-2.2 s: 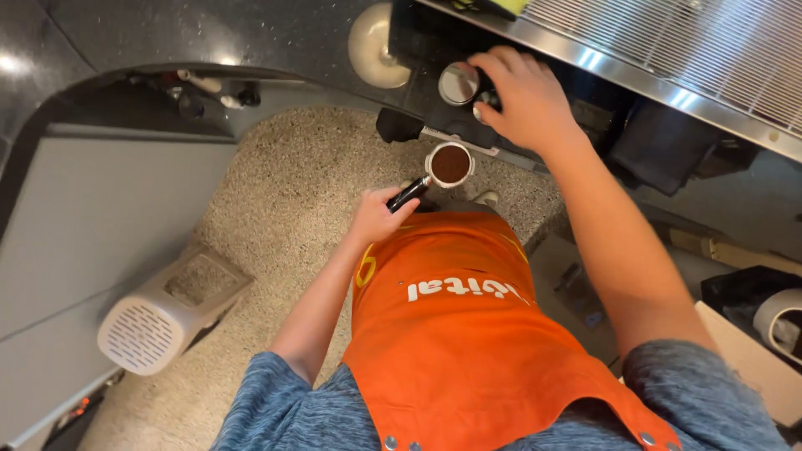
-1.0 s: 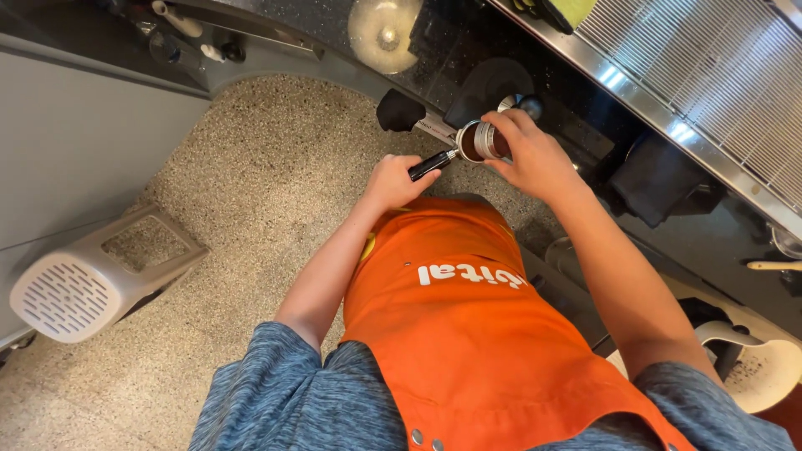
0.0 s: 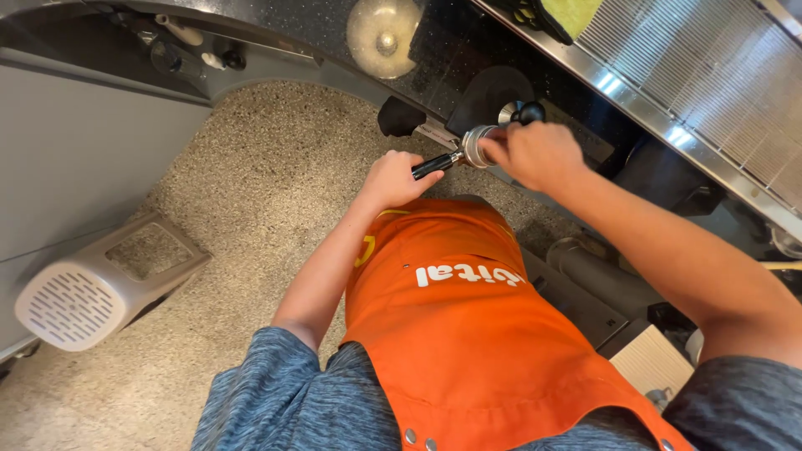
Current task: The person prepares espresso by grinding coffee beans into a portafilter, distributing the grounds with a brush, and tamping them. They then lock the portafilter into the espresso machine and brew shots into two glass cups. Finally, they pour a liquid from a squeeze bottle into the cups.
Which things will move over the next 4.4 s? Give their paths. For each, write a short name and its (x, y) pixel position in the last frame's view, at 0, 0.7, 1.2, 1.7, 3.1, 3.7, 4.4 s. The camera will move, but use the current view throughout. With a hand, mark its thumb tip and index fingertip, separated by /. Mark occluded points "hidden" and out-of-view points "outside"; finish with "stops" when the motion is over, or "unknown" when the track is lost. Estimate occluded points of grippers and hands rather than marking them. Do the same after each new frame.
black-handled portafilter: (457, 155) (458, 163) (466, 162) (462, 164) (476, 156) (641, 177) outside
round silver coffee distributor: (482, 147) (474, 95) (483, 80) stops
steel tamper with black knob: (521, 115) (516, 129) (513, 136) (484, 153) (517, 101) (470, 98) (470, 98)
left hand: (441, 176)/(420, 178) (440, 180)/(424, 192) (445, 178)/(422, 188) (446, 178)/(423, 188) (454, 188)/(438, 191) (590, 190)/(596, 171) (787, 82)/(764, 26)
right hand: (489, 150)/(504, 140) (486, 117)/(463, 78) (514, 159)/(526, 130) (495, 174)/(498, 142) (515, 117)/(536, 65) (577, 215)/(576, 180) outside

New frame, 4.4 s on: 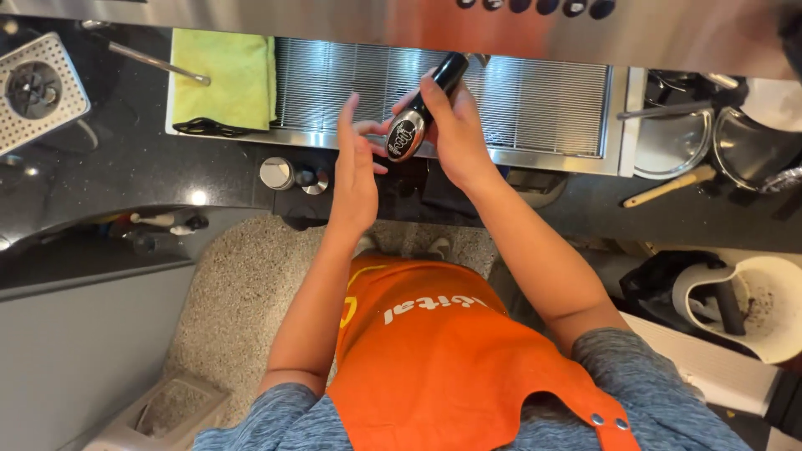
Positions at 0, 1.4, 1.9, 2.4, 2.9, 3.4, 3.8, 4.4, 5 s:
black-handled portafilter: (439, 90) (488, 153) (509, 188) (528, 219) (546, 249) stops
clear ribbed glass cup: hidden hidden hidden hidden hidden (635, 289) (564, 211) (500, 196) (501, 184)
left hand: (358, 137)/(351, 96) (449, 154)/(502, 156) outside outside outside (541, 258)/(513, 202) (541, 263)/(534, 207) (530, 294)/(504, 215) (535, 290)/(510, 205)
right hand: (430, 79)/(424, 82) (501, 181)/(518, 114) outside outside unknown

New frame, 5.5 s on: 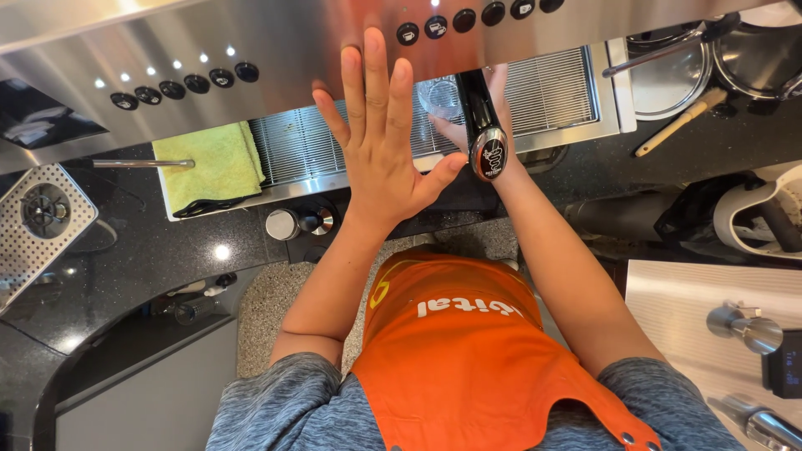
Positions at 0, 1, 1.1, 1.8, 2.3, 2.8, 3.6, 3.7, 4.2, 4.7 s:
black-handled portafilter: outside outside outside outside outside outside outside outside outside (770, 166)
left hand: (464, 153)/(398, 65) (552, 283)/(547, 269) (566, 277)/(560, 265) (719, 144)/(715, 116) (739, 77)/(726, 78) (776, 22)/(756, 24) (783, 50)/(734, 55) (791, 47)/(749, 59) (768, 69)/(736, 76) (690, 209)/(659, 208)
right hand: (428, 118)/(482, 50) (584, 176)/(580, 173) (606, 176)/(599, 173) outside/(787, 128) outside (794, 63)/(780, 65) outside/(796, 58) outside outside outside

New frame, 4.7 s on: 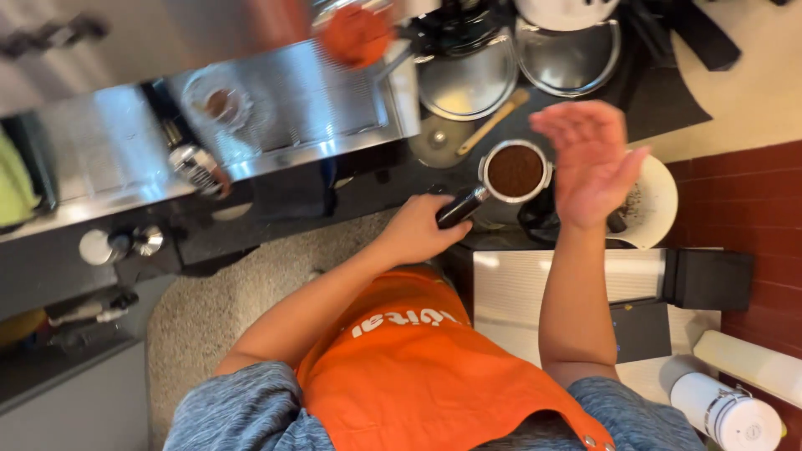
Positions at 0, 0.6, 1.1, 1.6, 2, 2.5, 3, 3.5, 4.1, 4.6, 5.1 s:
black-handled portafilter: (486, 192) (193, 315) (152, 332) (132, 333) (123, 335) (126, 335) (120, 334) (130, 328) (66, 407) outside (89, 432)
round silver coffee distributor: (98, 247) (98, 247) (114, 248) (103, 307) (133, 300) (147, 297) (150, 289) (96, 273) (84, 285) stops
left hand: (468, 225)/(450, 223) (257, 316)/(254, 320) (211, 324)/(211, 331) (202, 319)/(205, 319) (198, 319)/(202, 317) (200, 318)/(202, 318) (196, 319)/(199, 320) (201, 316)/(205, 317) (153, 378)/(155, 372) (141, 443)/(136, 431) (151, 420)/(153, 407)
right hand: (648, 150)/(573, 116) (288, 214)/(289, 204) (150, 242)/(91, 241) (130, 319)/(85, 288) (158, 311)/(122, 283) (179, 305)/(132, 281) (160, 290)/(171, 256) (139, 272)/(79, 261) (134, 379)/(94, 366) (187, 419)/(128, 413) (181, 319)/(171, 307)

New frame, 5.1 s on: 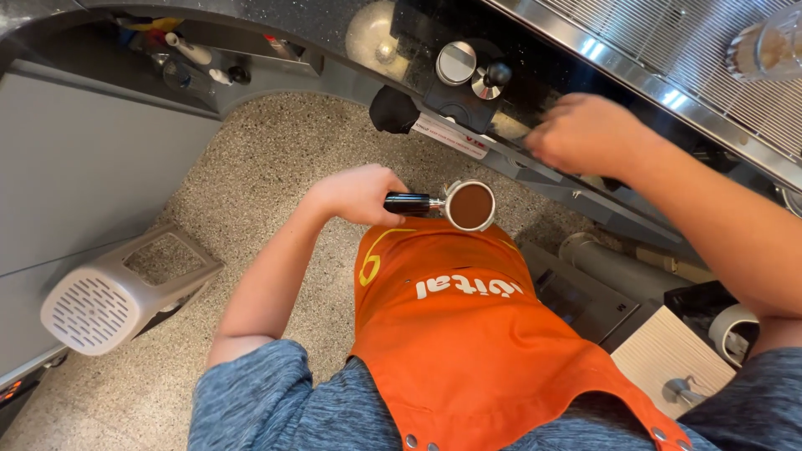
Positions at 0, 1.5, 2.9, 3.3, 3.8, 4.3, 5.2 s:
black-handled portafilter: (441, 204) (411, 152) (432, 142) (467, 175) (661, 105) outside outside
steel tamper with black knob: (491, 80) (446, 136) (480, 93) (487, 83) stops
left hand: (397, 224)/(393, 214) (430, 173)/(401, 191) (442, 179)/(423, 174) (456, 195)/(439, 190) (537, 134)/(529, 83) outside outside
right hand: (526, 172)/(523, 154) (460, 152)/(463, 122) (482, 110)/(502, 91) (461, 188)/(458, 127) (512, 151)/(491, 139) outside outside

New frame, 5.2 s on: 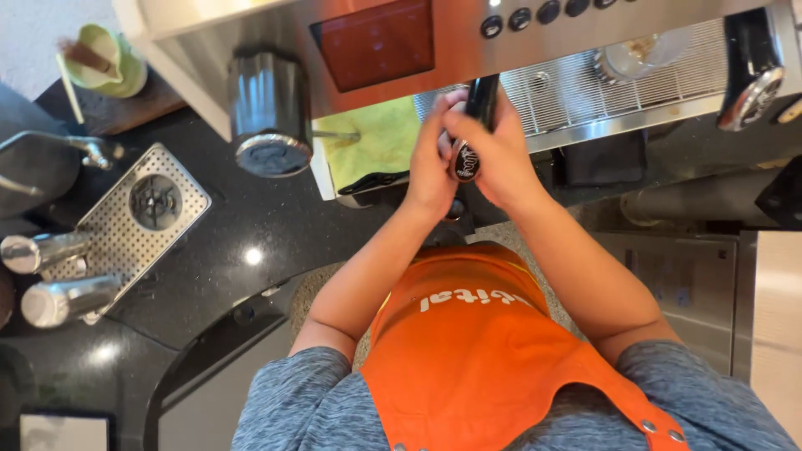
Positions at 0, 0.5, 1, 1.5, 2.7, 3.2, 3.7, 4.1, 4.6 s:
black-handled portafilter: (476, 123) (518, 125) hidden hidden hidden (655, 148) stops
clear ribbed glass cup: hidden hidden hidden hidden outside outside (681, 217) (619, 122) (547, 91)
left hand: (437, 122)/(459, 120) (463, 145)/(505, 137) outside unknown
right hand: (470, 101)/(465, 90) (527, 147)/(498, 114) outside unknown

